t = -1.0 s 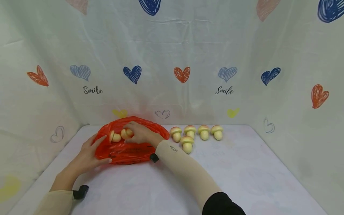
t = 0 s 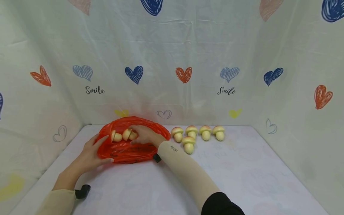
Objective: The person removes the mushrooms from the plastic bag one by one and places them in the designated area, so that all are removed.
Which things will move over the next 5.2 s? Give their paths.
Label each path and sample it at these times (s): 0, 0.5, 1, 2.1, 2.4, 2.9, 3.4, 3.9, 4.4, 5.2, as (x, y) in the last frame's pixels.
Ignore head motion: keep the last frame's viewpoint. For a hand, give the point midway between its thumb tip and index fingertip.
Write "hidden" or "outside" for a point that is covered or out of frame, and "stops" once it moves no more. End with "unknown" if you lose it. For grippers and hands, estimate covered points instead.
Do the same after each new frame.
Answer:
cream toy mushroom: (129, 135) (128, 136) (127, 140) (129, 141) (131, 139) (137, 138) (151, 138) (174, 135) (193, 134) (203, 137)
right hand: (125, 137) (124, 138) (121, 141) (123, 143) (125, 141) (131, 139) (146, 139) (170, 137) (190, 135) (201, 137)

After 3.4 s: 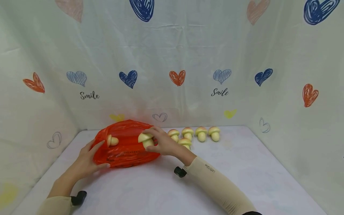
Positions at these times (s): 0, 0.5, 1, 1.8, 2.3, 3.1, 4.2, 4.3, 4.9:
cream toy mushroom: (146, 140) (169, 137) (187, 135) (199, 138) (199, 141) (198, 143) stops
right hand: (141, 142) (166, 139) (185, 136) (196, 138) (196, 142) (195, 143) (196, 143) (196, 142) (188, 137)

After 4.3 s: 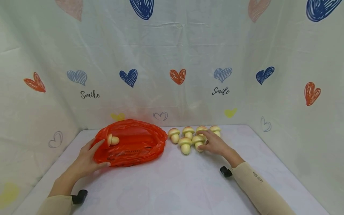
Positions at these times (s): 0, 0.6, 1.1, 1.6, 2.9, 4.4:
right hand: (196, 141) (188, 136) (170, 137) (150, 139) (108, 143) (105, 145)

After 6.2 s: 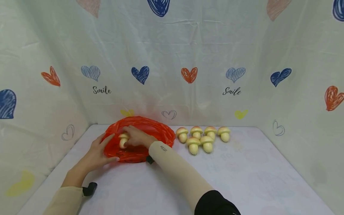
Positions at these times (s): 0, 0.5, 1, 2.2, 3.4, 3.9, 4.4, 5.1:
cream toy mushroom: (124, 141) (127, 142) (130, 142) (131, 141) (138, 143) (154, 144) (174, 144) (203, 138)
right hand: (117, 141) (122, 140) (123, 141) (125, 143) (133, 146) (149, 147) (170, 146) (200, 140)

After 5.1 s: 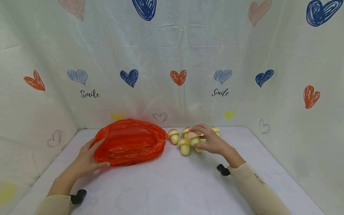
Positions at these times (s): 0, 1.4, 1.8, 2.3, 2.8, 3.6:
cream toy mushroom: (194, 138) (211, 139) (212, 141) stops
right hand: (191, 140) (209, 140) (209, 142) stops

